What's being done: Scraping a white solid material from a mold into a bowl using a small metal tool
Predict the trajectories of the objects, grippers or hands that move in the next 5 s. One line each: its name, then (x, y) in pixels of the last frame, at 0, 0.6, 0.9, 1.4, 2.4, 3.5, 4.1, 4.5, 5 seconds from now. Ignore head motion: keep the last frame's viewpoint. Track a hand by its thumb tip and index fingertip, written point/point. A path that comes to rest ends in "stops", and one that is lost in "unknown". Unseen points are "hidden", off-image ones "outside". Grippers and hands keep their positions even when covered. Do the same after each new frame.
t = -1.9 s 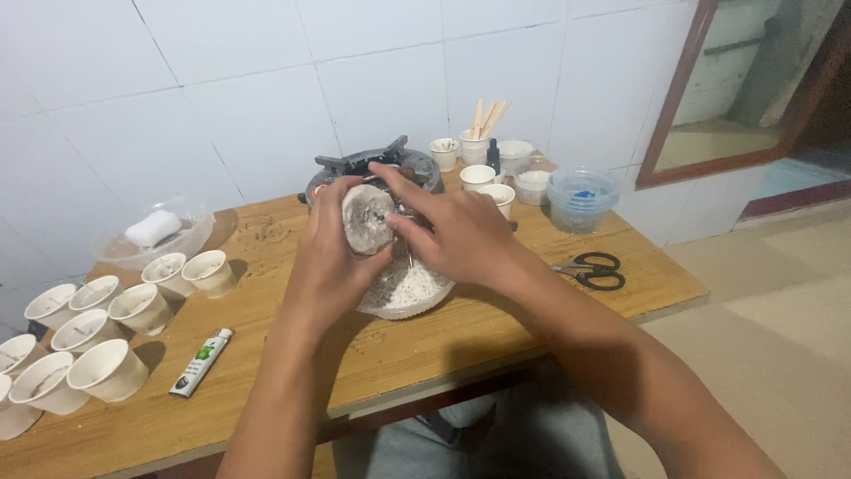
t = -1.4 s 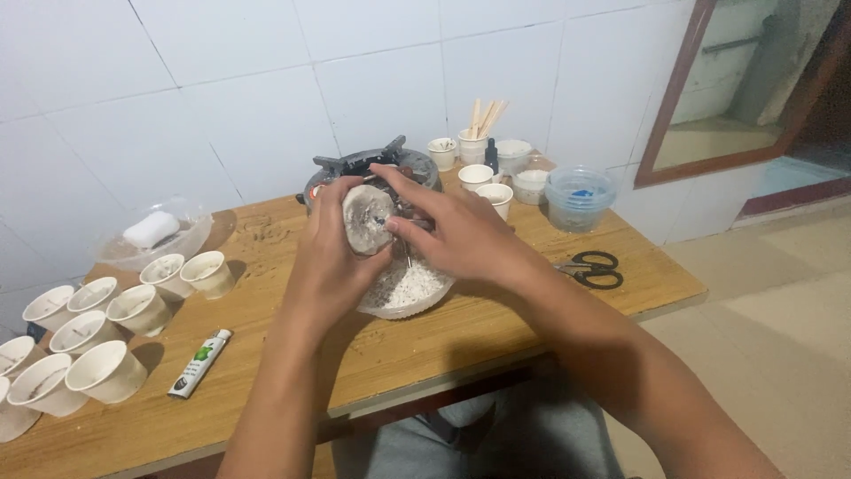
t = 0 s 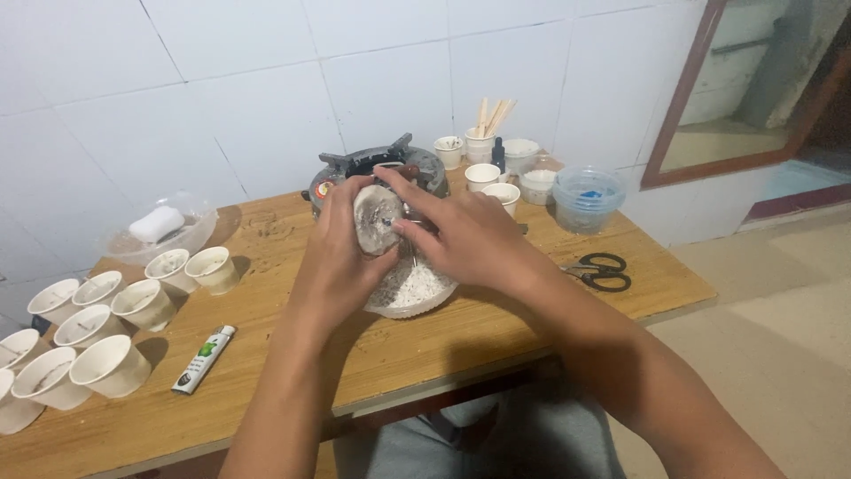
round grayish-white solid block: (376, 218) (376, 219) (374, 218) (374, 218) (379, 220) (374, 224) (371, 216) (376, 206) (361, 199)
small dark metal scraping tool: (396, 222) (394, 223) (403, 215) (401, 216) (400, 222) (389, 228) (396, 224) (425, 196) (420, 204)
left hand: (394, 252)/(374, 180) (395, 253)/(374, 181) (391, 257)/(369, 180) (397, 255)/(370, 182) (393, 255)/(376, 179) (394, 258)/(373, 177) (392, 250)/(371, 168) (368, 237)/(379, 166) (366, 233)/(359, 152)
right hand: (398, 228)/(382, 176) (395, 225)/(378, 177) (407, 220)/(390, 166) (402, 224)/(386, 173) (400, 226)/(386, 173) (387, 233)/(366, 178) (394, 231)/(374, 176) (423, 205)/(415, 153) (430, 222)/(414, 215)

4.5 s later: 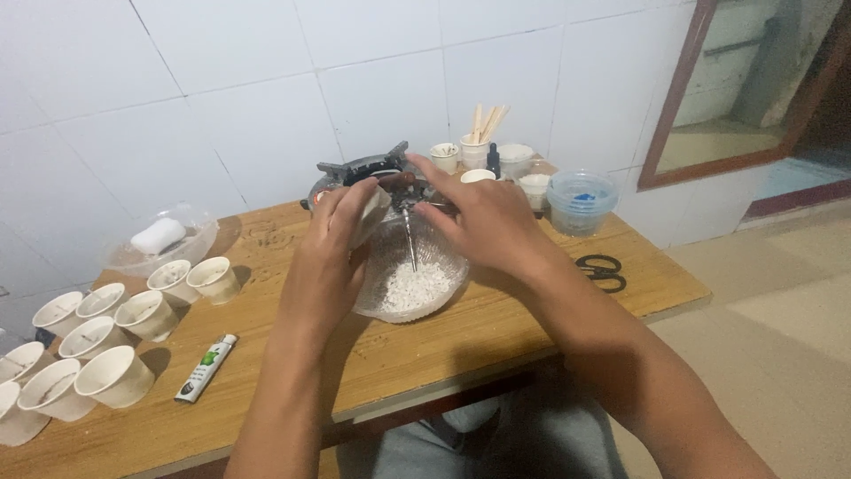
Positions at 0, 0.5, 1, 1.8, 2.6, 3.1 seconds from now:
round grayish-white solid block: (372, 213) (357, 206) (380, 166) (336, 183) (334, 187) (370, 195)
small dark metal scraping tool: (420, 202) (415, 210) (500, 187) (518, 185) (416, 177) (426, 171)
left hand: (366, 243)/(374, 174) (363, 240)/(355, 160) (370, 197)/(378, 133) (380, 216)/(330, 139) (377, 208)/(333, 169) (395, 230)/(364, 160)
right hand: (418, 211)/(409, 161) (425, 228)/(410, 221) (404, 244)/(424, 242) (427, 238)/(432, 235) (412, 181)/(410, 173) (433, 176)/(426, 176)

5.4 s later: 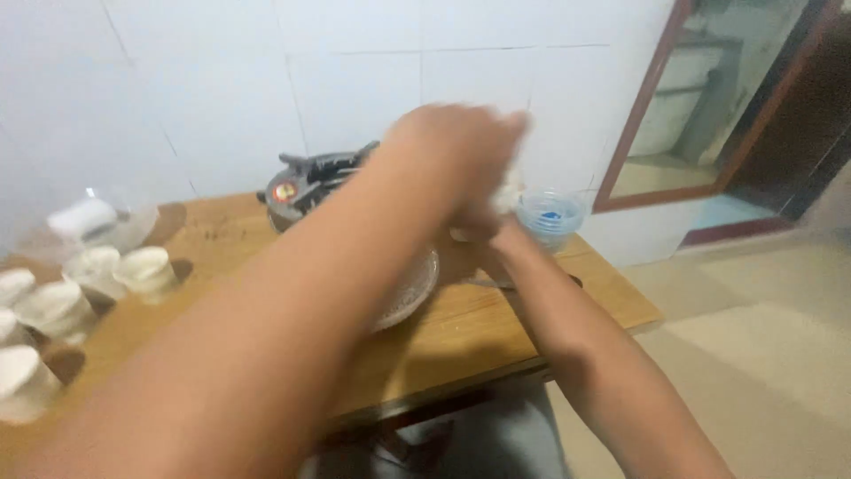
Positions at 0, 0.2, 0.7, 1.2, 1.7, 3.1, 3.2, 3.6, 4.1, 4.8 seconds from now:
round grayish-white solid block: (505, 190) (406, 179) (334, 195) (330, 197) (325, 193) (325, 201) stops
small dark metal scraping tool: hidden (435, 149) (400, 174) (385, 182) (372, 199) (364, 203) (372, 201) (371, 205) (376, 205) (368, 209)
left hand: (498, 198)/(506, 153) (428, 227)/(401, 148) (368, 226)/(329, 162) (366, 230)/(325, 160) (350, 232)/(321, 159) (349, 243)/(319, 169) stops
right hand: (431, 171)/(420, 172) (440, 161)/(430, 162) (407, 184)/(396, 181) (398, 190)/(386, 188) (389, 207)/(375, 195) (380, 209)/(369, 196) (388, 204)/(375, 193) (388, 209)/(375, 198) (392, 211)/(378, 201) (383, 214)/(370, 205)

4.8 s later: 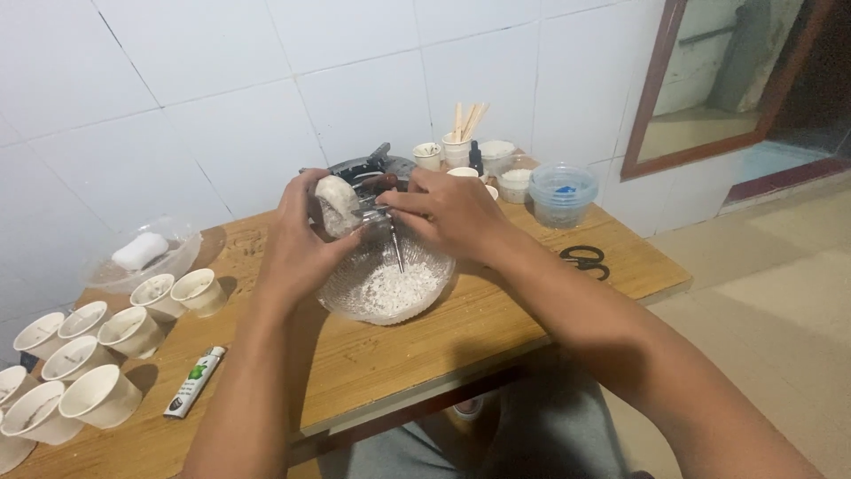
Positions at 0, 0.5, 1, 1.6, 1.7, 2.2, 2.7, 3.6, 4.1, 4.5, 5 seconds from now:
round grayish-white solid block: (338, 206) (337, 206) (341, 207) (349, 209) (350, 210) (348, 211) (352, 212) (350, 214) (346, 211) (351, 214) (354, 215)
left hand: (364, 238)/(327, 174) (360, 235)/(326, 174) (366, 235)/(331, 172) (376, 240)/(338, 175) (375, 238)/(338, 176) (375, 239)/(339, 179) (373, 244)/(342, 178) (370, 244)/(338, 182) (374, 242)/(337, 180) (388, 243)/(346, 185) (386, 245)/(347, 187)
right hand: (394, 210)/(380, 204) (400, 200)/(393, 196) (401, 196)/(390, 187) (391, 207)/(385, 195) (390, 209)/(384, 196) (393, 207)/(384, 195) (390, 208)/(381, 198) (392, 207)/(385, 196) (391, 204)/(384, 195) (393, 203)/(378, 192) (387, 209)/(375, 189)

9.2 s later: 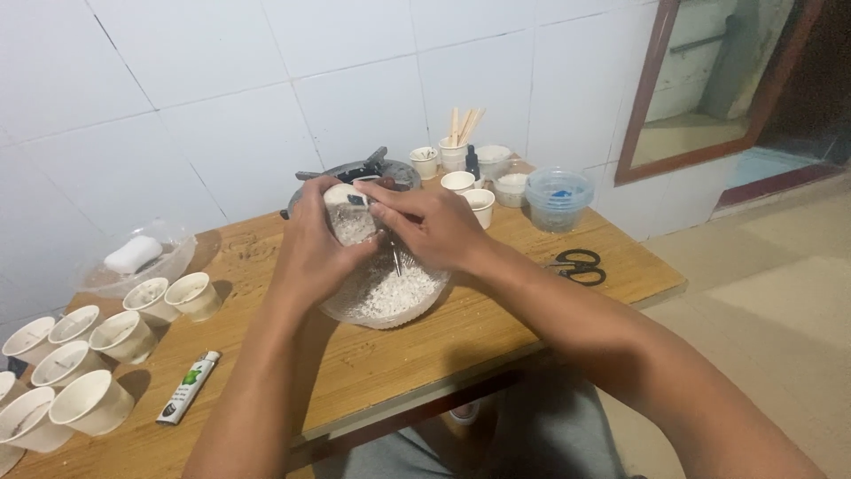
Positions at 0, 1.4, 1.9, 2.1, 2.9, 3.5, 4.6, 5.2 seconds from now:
round grayish-white solid block: (350, 214) (351, 216) (351, 214) (351, 216) (330, 207) (324, 206) (311, 201) (348, 215)
small dark metal scraping tool: (363, 202) (364, 217) (361, 208) (361, 206) (385, 200) (392, 209) (407, 207) (404, 194)
left hand: (378, 246)/(341, 187) (375, 257)/(346, 187) (373, 253)/(346, 186) (371, 255)/(345, 185) (362, 247)/(324, 175) (373, 240)/(316, 178) (362, 234)/(301, 172) (376, 258)/(341, 181)
right hand: (376, 207)/(358, 190) (380, 220)/(360, 196) (377, 212)/(356, 193) (377, 213)/(357, 196) (394, 207)/(387, 194) (405, 218)/(402, 212) (431, 221)/(416, 220) (370, 211)/(383, 227)

